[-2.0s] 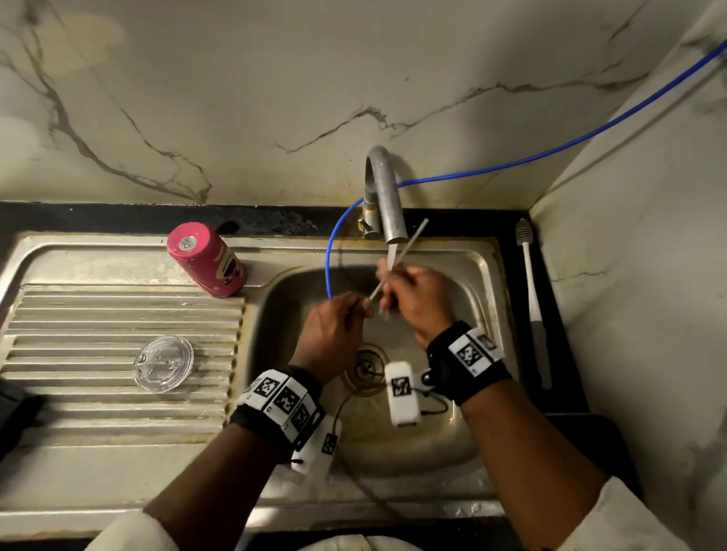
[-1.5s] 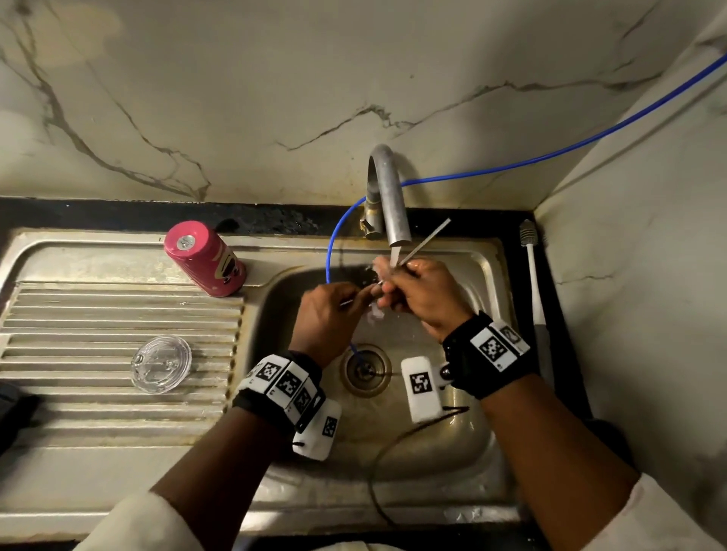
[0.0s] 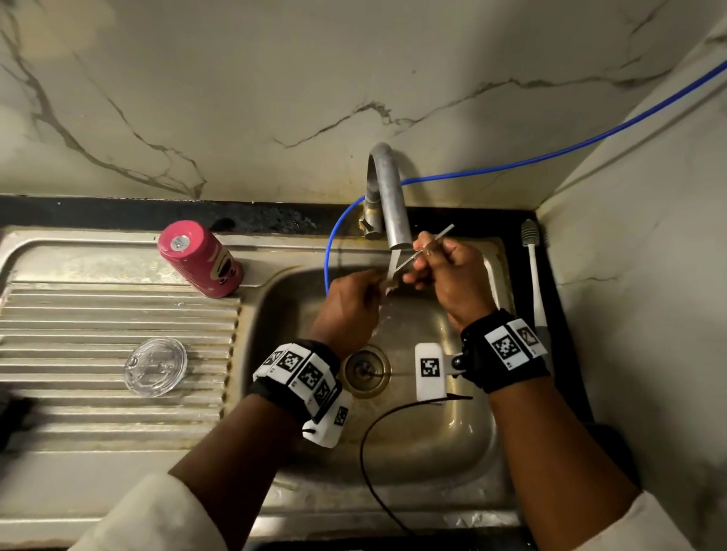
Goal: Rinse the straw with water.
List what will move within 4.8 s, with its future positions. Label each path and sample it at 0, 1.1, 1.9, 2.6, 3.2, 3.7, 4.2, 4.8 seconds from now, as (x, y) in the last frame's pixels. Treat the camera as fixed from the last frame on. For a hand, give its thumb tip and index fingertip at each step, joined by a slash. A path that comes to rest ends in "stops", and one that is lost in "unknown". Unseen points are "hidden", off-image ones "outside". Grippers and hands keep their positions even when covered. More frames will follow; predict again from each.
bent metal straw: (396, 270) (393, 287) (365, 273) (422, 258) (416, 258) (399, 266) (346, 314) (363, 325)
left hand: (380, 284)/(386, 297) (379, 284)/(387, 293) (336, 251)/(335, 253) (379, 292)/(397, 286) (385, 288)/(401, 292) (386, 277)/(387, 297) (390, 276)/(383, 306) (382, 275)/(390, 293)
right hand: (422, 237)/(412, 250) (419, 263)/(400, 267) (417, 297)/(404, 299) (485, 206)/(470, 217) (463, 216)/(448, 228) (421, 238)/(407, 253) (405, 260)/(392, 272) (404, 269)/(384, 277)

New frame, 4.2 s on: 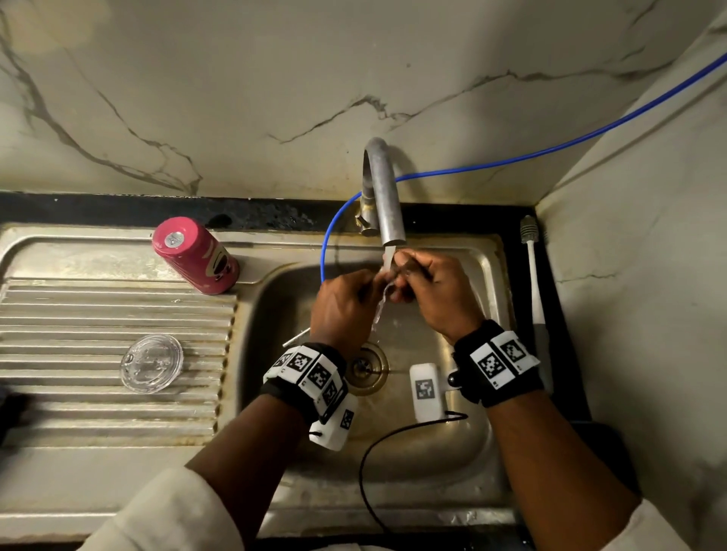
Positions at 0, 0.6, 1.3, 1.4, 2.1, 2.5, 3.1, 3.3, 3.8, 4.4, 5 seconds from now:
bent metal straw: (341, 311) (358, 322) (377, 335) (382, 335) (392, 324) (391, 325) (416, 383) (413, 385) (353, 371) (201, 378) (193, 368)
left hand: (385, 273)/(378, 303) (377, 272)/(385, 290) (376, 250)/(392, 267) (378, 257)/(396, 270) (350, 206)/(357, 205) (361, 222)/(373, 215) (377, 307)/(384, 307) (382, 359)/(396, 339) (354, 364)/(362, 351) (198, 388)/(194, 383) (199, 366)/(186, 371)
right hand: (400, 257)/(388, 269) (399, 266)/(379, 274) (376, 297)/(370, 291) (377, 296)/(371, 290) (378, 282)/(382, 292) (378, 286)/(381, 291) (409, 334)/(414, 339) (407, 333)/(409, 334) (376, 329)/(375, 324) (307, 359)/(308, 364) (302, 361)/(302, 365)

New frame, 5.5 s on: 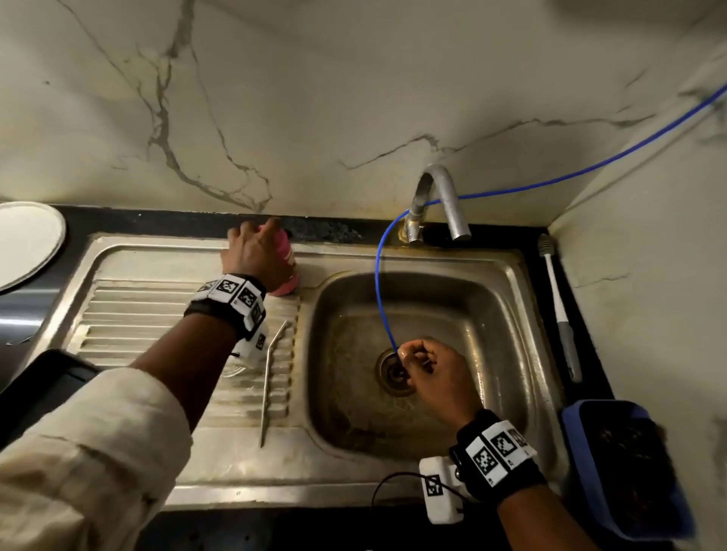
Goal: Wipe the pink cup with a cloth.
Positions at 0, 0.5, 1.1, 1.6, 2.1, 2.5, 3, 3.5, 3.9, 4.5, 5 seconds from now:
pink cup with bear face: (278, 259) (309, 260) (468, 370) (501, 377) (509, 374) (501, 353) (465, 320) (445, 321) (439, 299) (431, 311) (417, 291)
dark maroon checked cloth: (630, 468) (630, 468) (630, 468) (621, 463) (700, 465) (575, 385) (502, 406) (495, 332) (467, 342) (484, 322) (455, 337)
left hand: (292, 265)/(277, 224) (319, 260)/(278, 271) (475, 391)/(459, 372) (537, 407)/(508, 375) (530, 345)/(521, 354) (531, 315)/(513, 309) (450, 278)/(457, 294) (444, 266)/(459, 276) (414, 270)/(470, 302) (439, 263)/(440, 262) (396, 262)/(437, 280)
right hand: (403, 354)/(403, 355) (448, 358)/(449, 362) (608, 433)/(609, 422) (612, 443)/(602, 419) (680, 429)/(688, 413) (559, 321)/(549, 291) (488, 361)/(472, 331) (472, 273)/(467, 258) (442, 362)/(440, 313) (465, 265)/(455, 235) (456, 319)/(454, 270)

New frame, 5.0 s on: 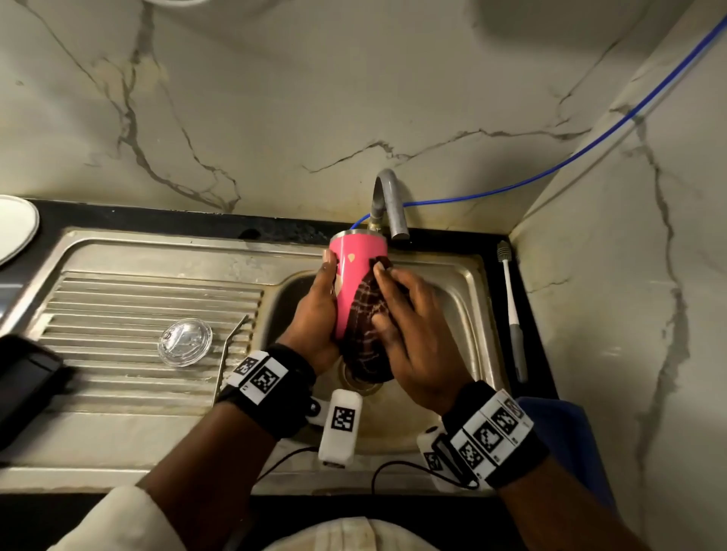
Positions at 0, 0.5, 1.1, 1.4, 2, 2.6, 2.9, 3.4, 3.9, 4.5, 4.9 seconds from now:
pink cup with bear face: (357, 286) (354, 284) (365, 298) (358, 290) (369, 302) (370, 290) (367, 295) (377, 287) (365, 290) (377, 270) (380, 296)
dark maroon checked cloth: (367, 324) (362, 303) (389, 313) (366, 311) (394, 319) (381, 318) (393, 311) (378, 324) (382, 315) (374, 313) (430, 281)
left hand: (333, 257)/(376, 276) (356, 245)/(370, 265) (346, 265)/(389, 272) (350, 256)/(391, 275) (347, 270)/(393, 273) (358, 264)/(396, 275) (349, 269)/(391, 267) (359, 265)/(402, 280) (364, 263)/(404, 269) (352, 262)/(400, 269) (371, 260)/(387, 269)
right hand: (380, 310)/(383, 265) (360, 303)/(376, 252) (394, 269)/(406, 229) (364, 327)/(377, 272) (399, 268)/(410, 228) (393, 305)/(393, 258) (391, 260)/(393, 216) (389, 330)/(383, 283) (389, 291)/(393, 244) (376, 289)/(369, 265) (419, 228)/(435, 227)

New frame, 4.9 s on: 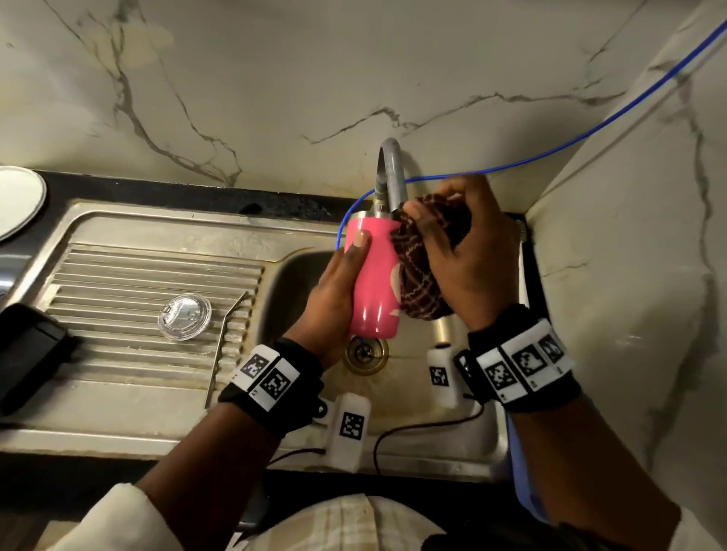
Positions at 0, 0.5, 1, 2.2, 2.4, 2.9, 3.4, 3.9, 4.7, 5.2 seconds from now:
pink cup with bear face: (374, 275) (361, 269) (370, 289) (367, 278) (375, 286) (361, 273) (367, 289) (380, 293) (378, 285) (377, 275)
dark maroon checked cloth: (423, 259) (366, 301) (395, 280) (375, 325) (405, 289) (372, 333) (389, 295) (417, 289) (409, 271) (392, 321)
left hand: (362, 236)/(384, 246) (339, 243)/(383, 264) (356, 245)/(377, 253) (347, 247)/(386, 267) (350, 254)/(391, 259) (350, 239)/(377, 265) (357, 245)/(391, 260) (373, 258)/(403, 264) (363, 245)/(402, 254) (362, 242)/(400, 263)
right hand: (413, 201)/(432, 200) (350, 331)/(364, 281) (379, 236)/(387, 218) (360, 316)/(359, 303) (381, 245)/(380, 234) (361, 330)/(357, 316) (378, 277)/(374, 269) (405, 247)/(404, 238) (391, 243)/(394, 232) (385, 312)/(379, 300)

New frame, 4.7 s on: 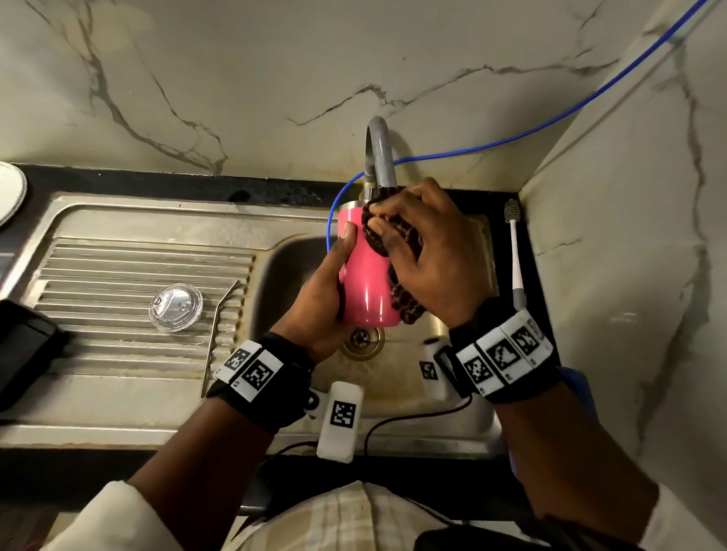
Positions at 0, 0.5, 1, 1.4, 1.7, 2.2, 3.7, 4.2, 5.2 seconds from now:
pink cup with bear face: (368, 268) (366, 257) (361, 259) (376, 282) (358, 266) (378, 277) (347, 265) (367, 270) (357, 267)
dark maroon checked cloth: (398, 252) (382, 304) (383, 312) (419, 267) (384, 327) (421, 277) (359, 286) (400, 307) (397, 289)
left hand: (350, 227)/(391, 235) (349, 224)/(390, 245) (363, 224)/(364, 239) (376, 248)/(378, 245) (356, 231)/(360, 243) (378, 244)/(382, 241) (334, 237)/(364, 263) (341, 232)/(380, 244) (362, 311)/(356, 231)
right hand: (378, 224)/(381, 213) (374, 295)/(368, 282) (373, 296)/(366, 285) (405, 225)/(401, 218) (375, 311)/(369, 301) (413, 238)/(409, 232) (357, 303)/(350, 281) (415, 241)/(396, 234) (377, 247)/(395, 243)

